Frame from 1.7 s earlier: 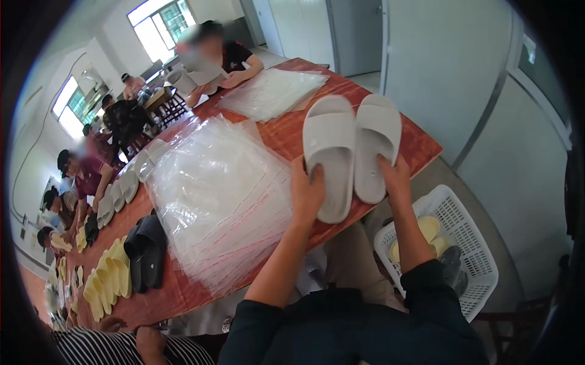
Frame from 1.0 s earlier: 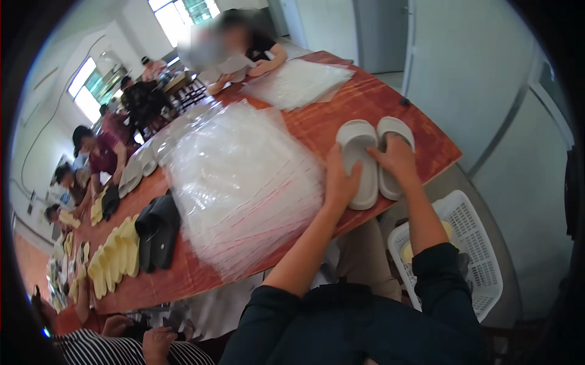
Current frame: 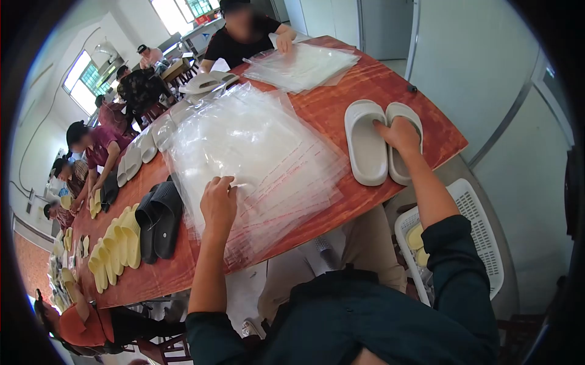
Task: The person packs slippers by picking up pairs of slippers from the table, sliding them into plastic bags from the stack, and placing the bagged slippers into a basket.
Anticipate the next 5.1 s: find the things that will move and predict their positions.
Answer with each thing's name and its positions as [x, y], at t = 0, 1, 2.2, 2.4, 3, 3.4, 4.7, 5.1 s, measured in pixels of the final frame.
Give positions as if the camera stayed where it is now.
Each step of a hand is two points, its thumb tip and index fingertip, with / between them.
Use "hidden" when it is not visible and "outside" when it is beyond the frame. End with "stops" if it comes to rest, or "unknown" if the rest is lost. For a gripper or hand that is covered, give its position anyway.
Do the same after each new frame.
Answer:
pair of light grey slippers: [382, 141] [274, 202] [460, 207] [464, 228] [443, 235] [430, 227] stops
clear plastic bag: [239, 151] [213, 143] [454, 219] [460, 237] [437, 241] [432, 231] stops
left hand: [235, 189]/[231, 181] [209, 184]/[209, 183] [400, 284]/[406, 282] [417, 276]/[421, 273] [368, 260]/[373, 255] [306, 281]/[313, 267] [154, 238]/[146, 239] [152, 239]/[143, 241]
right hand: [382, 127]/[392, 129] [284, 189]/[283, 180] [463, 200]/[469, 192] [466, 226]/[468, 230] [432, 234]/[443, 237] [400, 245]/[401, 231] [214, 188]/[202, 174] [153, 220]/[167, 207]

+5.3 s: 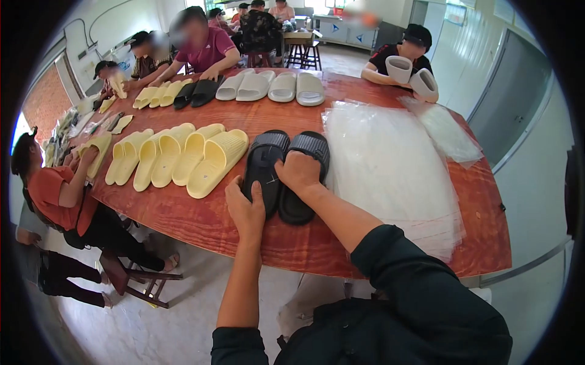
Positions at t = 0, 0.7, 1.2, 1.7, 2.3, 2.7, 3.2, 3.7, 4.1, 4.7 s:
pair of black slippers: [285, 173] [413, 147] [470, 199] [481, 199] [472, 179] [483, 184] [495, 187] [444, 249] [436, 239] [433, 228]
clear plastic bag: hidden hidden hidden hidden hidden hidden [448, 183] [441, 167] [436, 173] [449, 177]
left hand: [256, 183]/[240, 177] [224, 186]/[232, 181] [233, 180]/[235, 177] [236, 181]/[235, 180] [243, 182]/[236, 180] [404, 224]/[406, 203] [411, 202]/[409, 199] [413, 189]/[412, 187] [422, 199]/[423, 196] [420, 188]/[422, 186]
right hand: [276, 161]/[290, 164] [416, 146]/[396, 132] [468, 196]/[459, 184] [485, 196]/[483, 185] [476, 193]/[481, 188] [490, 191]/[492, 189] [501, 198]/[499, 197] [463, 245]/[466, 229] [440, 236]/[444, 230] [421, 225]/[428, 223]

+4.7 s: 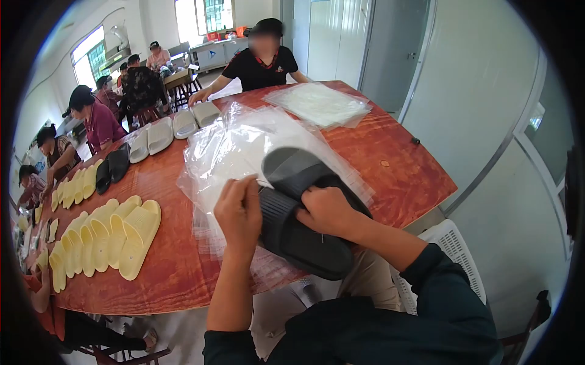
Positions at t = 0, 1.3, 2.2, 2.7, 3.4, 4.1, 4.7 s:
pair of black slippers: [311, 210] [323, 150] [485, 274] [445, 299] [454, 283] stops
clear plastic bag: [265, 160] [330, 161] [479, 284] [441, 304] [454, 286] stops
left hand: [256, 184]/[258, 180] [302, 220]/[308, 210] [321, 229]/[321, 203] [306, 225]/[313, 205] [307, 217]/[313, 199] [132, 235]/[121, 226] [130, 231]/[126, 230]
right hand: [296, 212]/[306, 207] [337, 129]/[344, 137] [494, 276]/[490, 275] [443, 304]/[445, 303] [418, 290]/[417, 286] [368, 166]/[369, 162] [367, 168]/[367, 165]

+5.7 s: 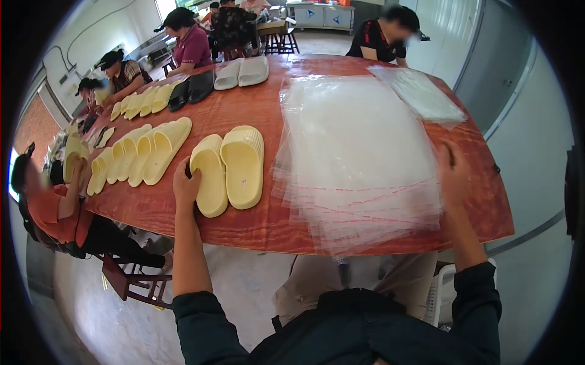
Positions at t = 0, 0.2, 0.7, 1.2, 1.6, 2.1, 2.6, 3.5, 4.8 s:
pair of yellow slippers: [229, 169] [229, 170] [226, 170] [205, 167] [419, 122] [464, 152] [469, 146] [447, 141] [487, 165]
clear plastic bag: hidden hidden hidden hidden hidden hidden [389, 153] [389, 153] [394, 136]
left hand: [197, 169]/[191, 156] [197, 170]/[191, 157] [195, 165]/[189, 157] [161, 165]/[173, 153] [171, 162]/[183, 161] [193, 155]/[194, 154] [388, 186]/[390, 164] [380, 180]/[378, 175] [375, 153]/[376, 151]
right hand: [443, 149]/[441, 144] [308, 173]/[298, 158] [213, 168]/[231, 163] [209, 154]/[215, 152] [410, 113]/[386, 103] [476, 155]/[468, 142] [481, 148]/[475, 147] [462, 146]/[459, 149] [488, 166]/[488, 158]

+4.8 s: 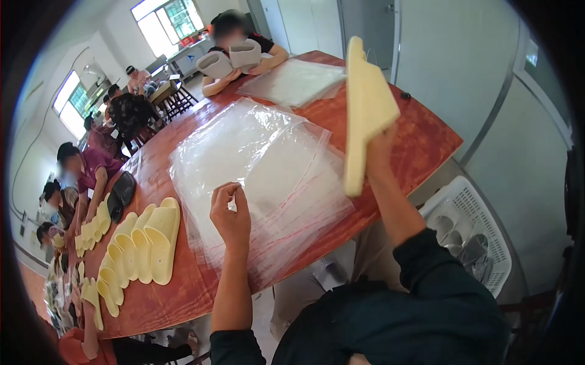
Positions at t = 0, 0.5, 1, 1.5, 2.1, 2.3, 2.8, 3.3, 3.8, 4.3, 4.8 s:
pair of yellow slippers: [367, 111] [315, 191] [281, 179] [287, 140] [393, 114] [453, 144] [487, 231] [457, 226] stops
clear plastic bag: [251, 160] [238, 165] [264, 171] [288, 145] [384, 147] [436, 179] [481, 252] [449, 236] [456, 230] stops
left hand: [238, 189]/[239, 187] [242, 193]/[242, 189] [276, 212]/[279, 207] [296, 232]/[290, 209] [305, 266]/[320, 252] [300, 253]/[311, 234] [307, 244]/[308, 223] [308, 240]/[308, 221] [301, 242]/[308, 222] [275, 209]/[279, 201] [163, 229]/[155, 223]
right hand: [362, 115]/[359, 106] [314, 189]/[322, 183] [278, 174]/[293, 173] [292, 128]/[302, 134] [399, 107]/[389, 106] [466, 145]/[455, 139] [490, 227]/[487, 232] [464, 217]/[465, 223] [461, 222]/[462, 225] [424, 248]/[423, 244] [303, 203]/[298, 197]

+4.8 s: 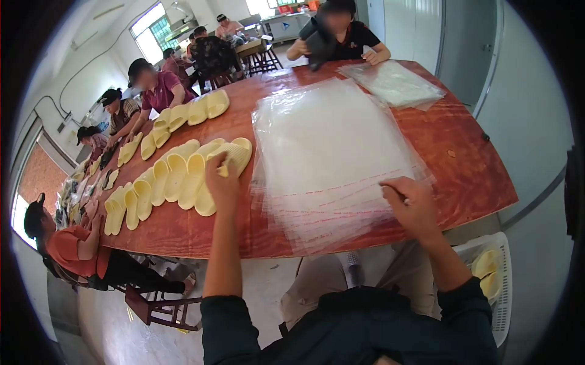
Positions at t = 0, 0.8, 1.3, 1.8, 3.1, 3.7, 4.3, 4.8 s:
pair of yellow slippers: [219, 172] [214, 171] [202, 137] [326, 158] [331, 158] [406, 130] [415, 135] [437, 130]
left hand: [233, 162]/[227, 153] [214, 167]/[203, 168] [202, 131]/[199, 141] [334, 144]/[320, 150] [284, 135]/[288, 139] [311, 149]/[300, 142] [314, 149]/[304, 141] [356, 174]/[350, 158]
right hand: [390, 187]/[387, 180] [402, 121]/[402, 120] [410, 119]/[409, 117] [408, 118]/[407, 116] [317, 148]/[337, 147] [418, 121]/[403, 111] [433, 128]/[423, 117] [458, 120]/[446, 106]

